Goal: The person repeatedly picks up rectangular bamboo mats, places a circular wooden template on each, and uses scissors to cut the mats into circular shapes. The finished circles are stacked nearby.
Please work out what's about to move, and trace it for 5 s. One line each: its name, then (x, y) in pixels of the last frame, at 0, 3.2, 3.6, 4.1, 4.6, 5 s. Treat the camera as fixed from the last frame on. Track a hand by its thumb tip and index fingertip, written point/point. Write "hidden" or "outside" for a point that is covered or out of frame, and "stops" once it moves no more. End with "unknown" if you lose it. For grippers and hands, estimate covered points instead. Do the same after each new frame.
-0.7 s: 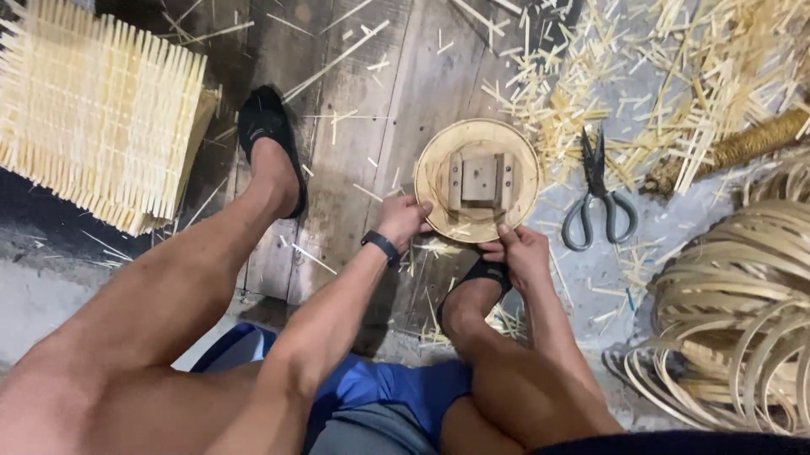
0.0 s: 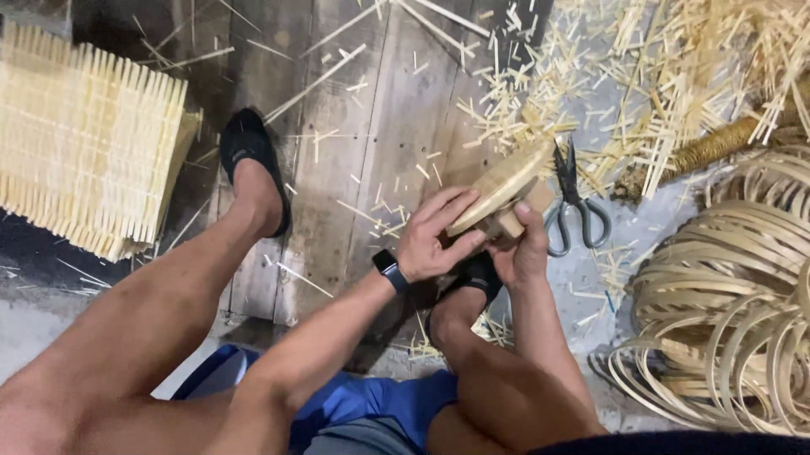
round wooden template with block handle: (506, 202) (592, 252) (439, 162) (431, 163) (427, 172) hidden
woven bamboo mat: (84, 139) (84, 139) (84, 139) (72, 128) (277, 81) (457, 145)
left hand: (479, 236)/(477, 191) outside (415, 134)/(421, 130) (159, 165)/(139, 147) (315, 176)/(318, 185) (396, 179)/(374, 143)
right hand: (522, 207)/(501, 188) (565, 208)/(586, 198) (499, 185)/(495, 175) (476, 203)/(470, 202) (540, 193)/(517, 184) (506, 182)/(508, 172)

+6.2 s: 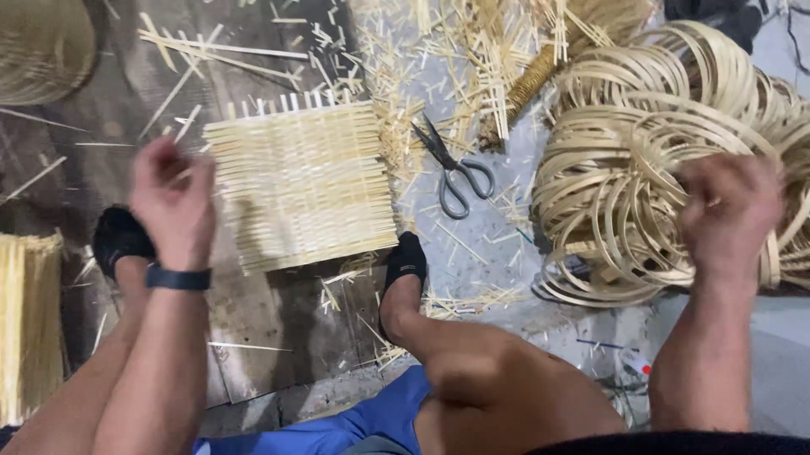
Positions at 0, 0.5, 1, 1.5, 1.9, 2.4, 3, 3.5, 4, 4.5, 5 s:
woven bamboo mat: (304, 181) (304, 181) (304, 181) (304, 181) (304, 181) (304, 181) (304, 181) (304, 181) (304, 181) (286, 177) (310, 187)
thin bamboo hoop: hidden (388, 211) (352, 286) (352, 232) (337, 222) (319, 202) (295, 171) (301, 170) (304, 177) (296, 184) (315, 192)
left hand: (208, 164)/(177, 145) (255, 148)/(303, 181) (246, 146)/(304, 214) (263, 155)/(311, 176) (232, 144)/(257, 169) (195, 134)/(212, 171) (229, 188)/(218, 176) (232, 180)/(221, 176) (236, 186)/(229, 182) (239, 161)/(219, 141) (296, 129)/(297, 117)
right hand: (705, 187)/(692, 178) (483, 148)/(462, 163) (295, 220)/(284, 206) (310, 169)/(330, 127) (413, 132)/(398, 157) (402, 136)/(383, 145) (360, 159)/(366, 151) (363, 162)/(365, 155) (365, 170)/(370, 164) (316, 195)/(324, 146) (285, 262)/(275, 217)

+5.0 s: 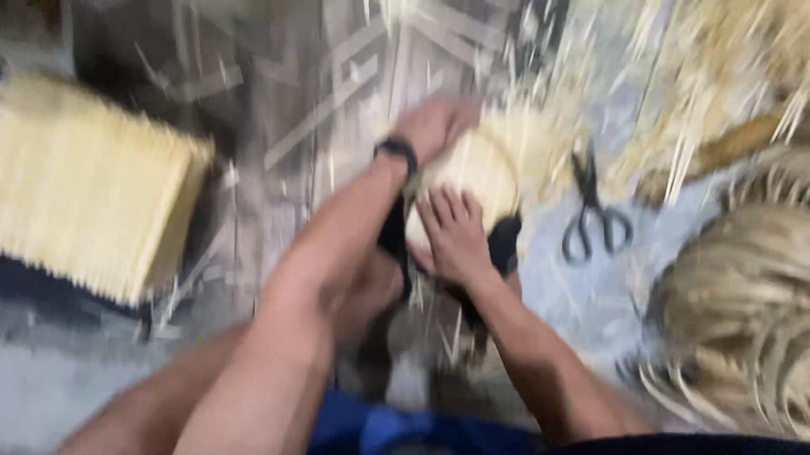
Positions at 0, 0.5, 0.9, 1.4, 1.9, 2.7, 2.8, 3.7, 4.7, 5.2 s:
round wooden template with block handle: hidden hidden hidden (448, 164) (452, 162) (457, 186) (459, 183) (477, 184) (480, 194) (486, 185)
woven bamboo mat: (466, 183) (458, 180) (500, 173) (459, 182) (463, 163) (464, 189) (465, 183) (502, 188) (498, 195) (499, 187)
thin bamboo hoop: (464, 187) (457, 189) (495, 148) (449, 167) (446, 166) (451, 186) (451, 181) (477, 190) stops
black metal scissors: (590, 203) (590, 203) (590, 203) (590, 183) (567, 223) (506, 217) (543, 210) (542, 221) (548, 197) (542, 180)
left hand: (474, 116)/(478, 101) (472, 114)/(454, 118) (501, 139)/(498, 102) (418, 235)/(428, 199) (473, 176)/(447, 116) (455, 228)/(496, 171) (458, 226)/(485, 159) (512, 216)/(489, 158) (474, 239)/(513, 179) (514, 210)/(490, 158)
right hand: (409, 243)/(419, 198) (501, 128)/(496, 153) (695, 135)/(684, 143) (583, 223)/(616, 205) (552, 248)/(567, 235) (500, 227)/(512, 248) (523, 231)/(532, 243) (540, 236)/(563, 231) (553, 214)/(577, 203) (548, 199)/(573, 189)

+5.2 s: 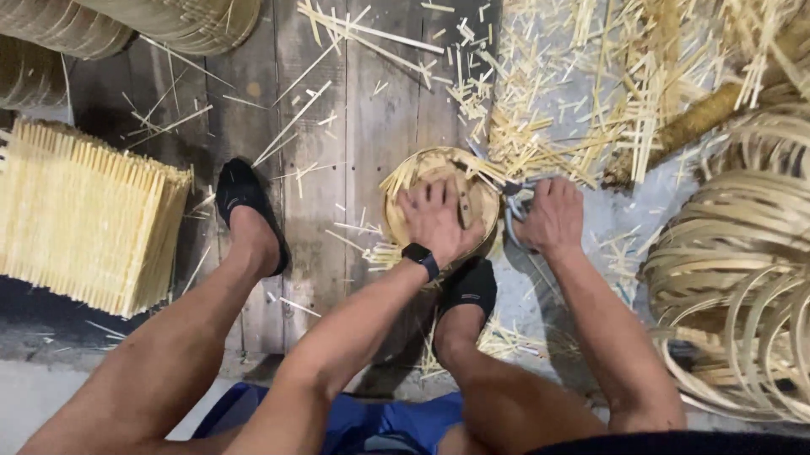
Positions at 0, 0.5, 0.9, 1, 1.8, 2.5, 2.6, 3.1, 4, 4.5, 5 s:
round wooden template with block handle: (449, 202) (439, 199) (434, 204) (434, 198) (435, 203) (432, 206) (427, 206) (421, 205) (429, 219) (430, 218) (433, 214)
woven bamboo mat: (439, 206) (433, 204) (430, 202) (430, 198) (433, 202) (432, 206) (427, 206) (421, 205) (430, 217) stops
thin bamboo hoop: (440, 205) (437, 202) (432, 202) (431, 198) (434, 203) (432, 206) (427, 206) (421, 205) (430, 217) stops
black metal scissors: (513, 190) (520, 193) (519, 191) (520, 185) (518, 192) (493, 185) (493, 187) (505, 194) (538, 194) stops
left hand: (480, 223)/(450, 176) (460, 236)/(463, 188) (443, 247)/(465, 199) (463, 234)/(466, 190) (442, 250)/(463, 186) (470, 230)/(443, 176) (464, 236)/(439, 178) (447, 234)/(454, 199) (439, 158)/(427, 154) (382, 207)/(377, 197) (383, 216)/(386, 214)
right hand: (519, 208)/(542, 195) (534, 207)/(549, 196) (534, 201)/(548, 191) (538, 207)/(550, 191) (532, 200)/(547, 190) (513, 203)/(538, 190) (518, 201)/(535, 195) (524, 200)/(537, 198) (478, 199)/(479, 198) (480, 234)/(478, 228) (483, 242)/(475, 239)

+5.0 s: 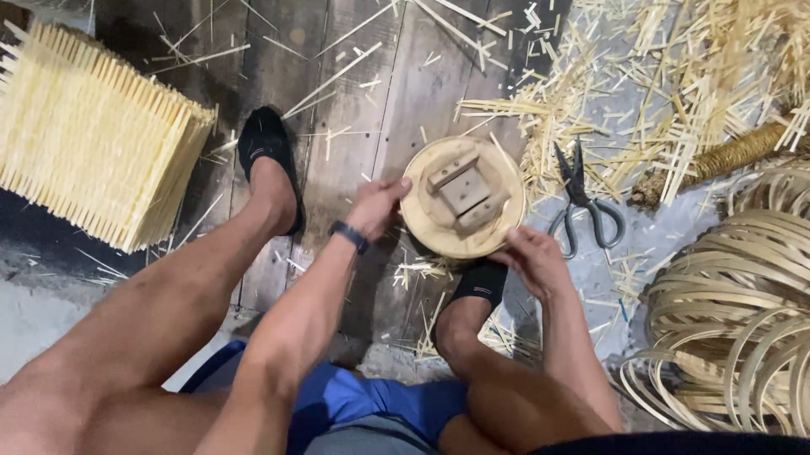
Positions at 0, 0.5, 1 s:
round wooden template with block handle: (462, 196) (462, 189) (507, 204)
woven bamboo mat: (463, 197) (460, 184) (514, 185)
thin bamboo hoop: (463, 197) (460, 184) (514, 187)
left hand: (410, 190)/(412, 188) (416, 204)/(420, 193) (476, 178)/(485, 170)
right hand: (509, 232)/(500, 229) (496, 228)/(494, 225) (522, 212)/(507, 191)

